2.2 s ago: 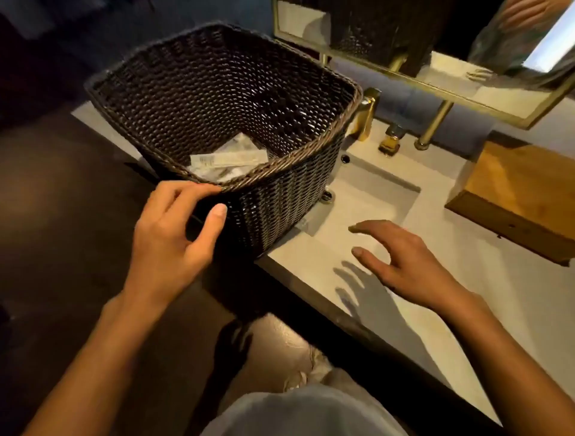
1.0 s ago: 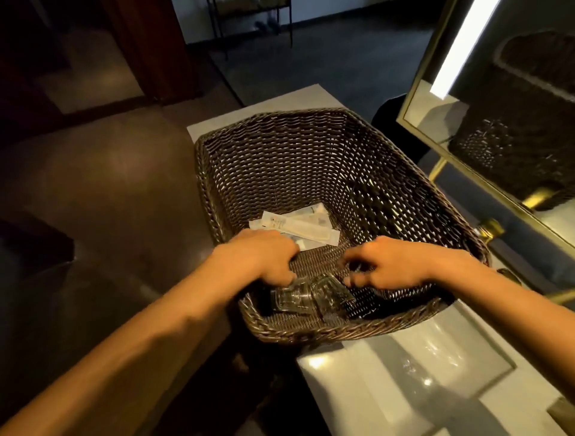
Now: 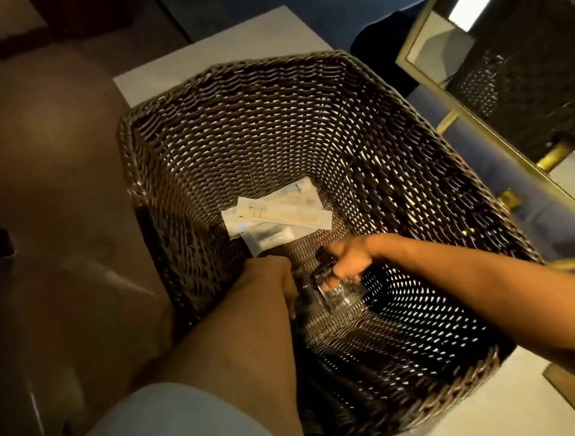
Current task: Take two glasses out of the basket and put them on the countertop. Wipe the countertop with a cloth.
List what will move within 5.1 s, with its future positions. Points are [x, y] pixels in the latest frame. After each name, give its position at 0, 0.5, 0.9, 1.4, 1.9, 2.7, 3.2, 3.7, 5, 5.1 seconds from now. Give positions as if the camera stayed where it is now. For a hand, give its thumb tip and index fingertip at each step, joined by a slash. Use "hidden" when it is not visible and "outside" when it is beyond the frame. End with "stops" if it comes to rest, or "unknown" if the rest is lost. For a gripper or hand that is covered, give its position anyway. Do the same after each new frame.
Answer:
clear drinking glass: [303, 289] [303, 243] [338, 190] hidden hidden outside outside outside outside outside
clear drinking glass: [338, 287] [351, 226] [442, 205] hidden hidden outside outside outside outside outside
left hand: [294, 316]/[285, 288] [309, 249]/[295, 224] [343, 236]/[322, 174] unknown
right hand: [326, 288]/[322, 263] [349, 243]/[351, 212] [431, 219]/[467, 149] unknown

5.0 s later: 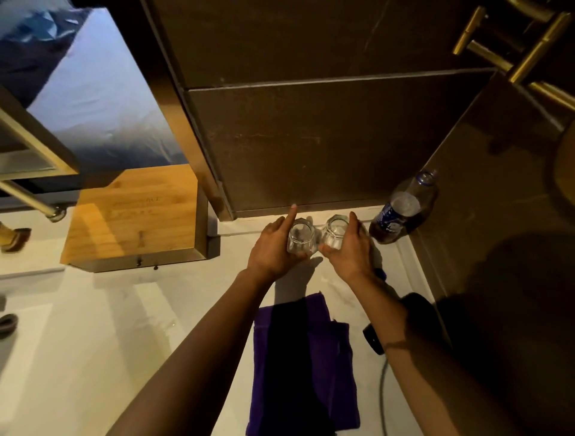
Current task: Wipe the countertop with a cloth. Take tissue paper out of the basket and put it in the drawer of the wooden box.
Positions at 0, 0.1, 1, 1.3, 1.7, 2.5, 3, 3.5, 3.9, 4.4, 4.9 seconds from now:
purple cloth: [303, 367] [303, 367] [291, 377] [247, 404] [231, 383] [153, 384] [210, 396] outside stops
left hand: [313, 252]/[294, 205] [298, 252]/[283, 211] outside/[12, 427] outside/[6, 420] outside/[2, 411] outside/[3, 411] outside/[4, 412] outside outside outside outside
right hand: [323, 243]/[354, 213] [325, 252]/[355, 217] [251, 375]/[287, 337] [209, 403]/[243, 363] [199, 375]/[229, 334] [147, 369]/[168, 326] [209, 377]/[231, 336] [19, 382]/[32, 352] outside outside outside

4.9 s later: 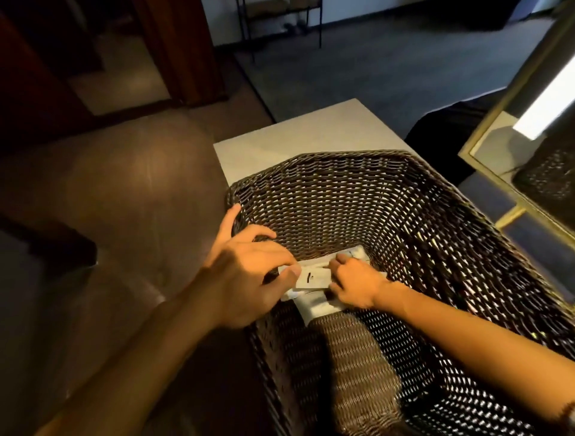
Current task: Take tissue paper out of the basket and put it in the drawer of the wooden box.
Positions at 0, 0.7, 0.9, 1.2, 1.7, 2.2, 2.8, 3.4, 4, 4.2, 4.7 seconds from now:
bunch of white tissue packets: [325, 282] [330, 277] [332, 277] [328, 275] [331, 273] [337, 288] outside hidden outside outside outside
left hand: [296, 264]/[295, 270] [298, 262]/[298, 266] [300, 260]/[298, 266] [301, 258]/[298, 263] [300, 258]/[295, 265] [299, 259]/[297, 263] [292, 259]/[281, 260] outside outside outside outside
right hand: [331, 286]/[331, 273] [320, 295]/[317, 270] [327, 293]/[319, 277] [332, 280]/[323, 267] [331, 293]/[323, 276] [344, 297]/[341, 290] outside unknown

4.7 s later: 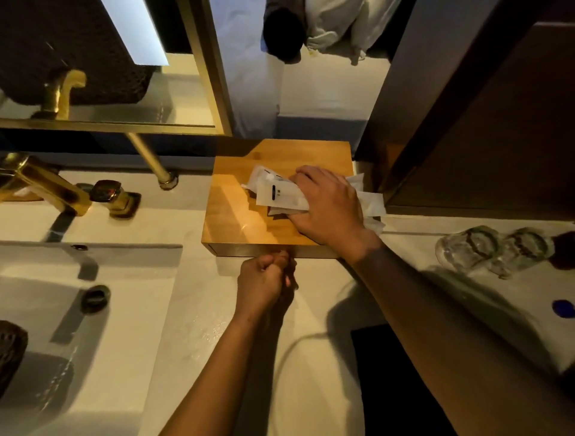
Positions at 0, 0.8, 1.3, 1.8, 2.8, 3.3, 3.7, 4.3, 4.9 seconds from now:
bunch of white tissue packets: [310, 198] [311, 197] [312, 202] [255, 228] [274, 270] [272, 273] [278, 275] [280, 274] [282, 271]
wooden drawer with small knob: [283, 251] [283, 295] stops
left hand: [283, 252]/[297, 266] [284, 313]/[290, 334] [246, 354]/[241, 300] [245, 356]/[242, 298] [276, 294]/[269, 255] [284, 313]/[272, 283] [283, 297]/[271, 256] [280, 293]/[268, 256] [269, 196]/[271, 167]
right hand: [281, 212]/[291, 179] [285, 210]/[296, 176] [301, 216]/[302, 187] [224, 245]/[237, 215] [272, 293]/[283, 254] [274, 287]/[283, 247] [265, 307]/[274, 260] [300, 306]/[307, 278] [284, 316]/[275, 322]

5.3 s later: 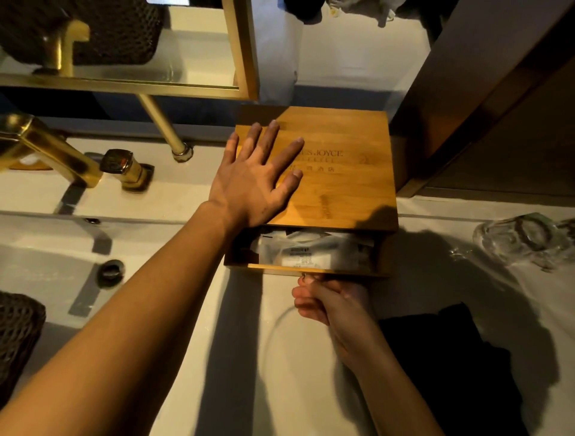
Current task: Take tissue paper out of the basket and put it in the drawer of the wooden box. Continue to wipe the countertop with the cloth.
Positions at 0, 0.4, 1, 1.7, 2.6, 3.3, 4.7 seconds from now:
purple cloth: [451, 370] [451, 370] [451, 370] [438, 369] [402, 387] [321, 312] [298, 289]
wooden drawer with small knob: [307, 265] [309, 244] [311, 231] [307, 236] stops
left hand: [297, 170]/[298, 136] [296, 170]/[297, 136] [291, 174]/[285, 141] outside/[190, 388] outside/[173, 390] outside/[172, 388] outside/[171, 387]
right hand: [305, 279]/[298, 283] [306, 251]/[298, 255] [308, 228]/[300, 244] [421, 400]/[439, 352] [365, 410]/[395, 366] [280, 346]/[282, 297] [262, 326]/[247, 283]

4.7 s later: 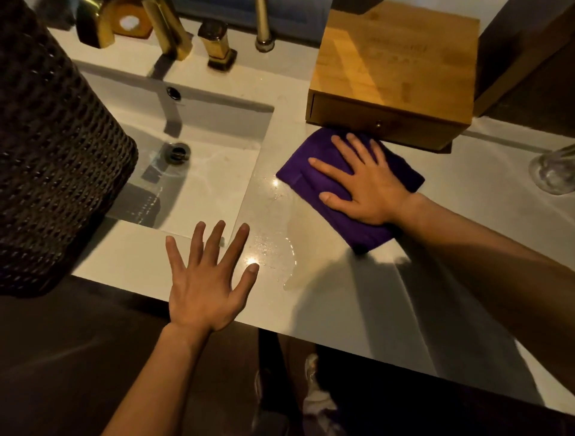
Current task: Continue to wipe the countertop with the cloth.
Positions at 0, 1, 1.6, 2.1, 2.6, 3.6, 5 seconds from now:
purple cloth: [349, 187] [416, 253] [392, 302] [343, 210] [321, 236] [342, 270] [405, 213]
left hand: [251, 263]/[241, 224] [251, 262]/[238, 223] [252, 265]/[238, 224] [251, 264]/[236, 223] [249, 263]/[227, 220] [254, 267]/[228, 220] [258, 275]/[227, 224]
right hand: [324, 193]/[315, 158] [393, 273]/[376, 230] [362, 270]/[401, 259] [313, 208]/[325, 169] [304, 257]/[284, 222] [316, 284]/[307, 243] [369, 195]/[394, 169]

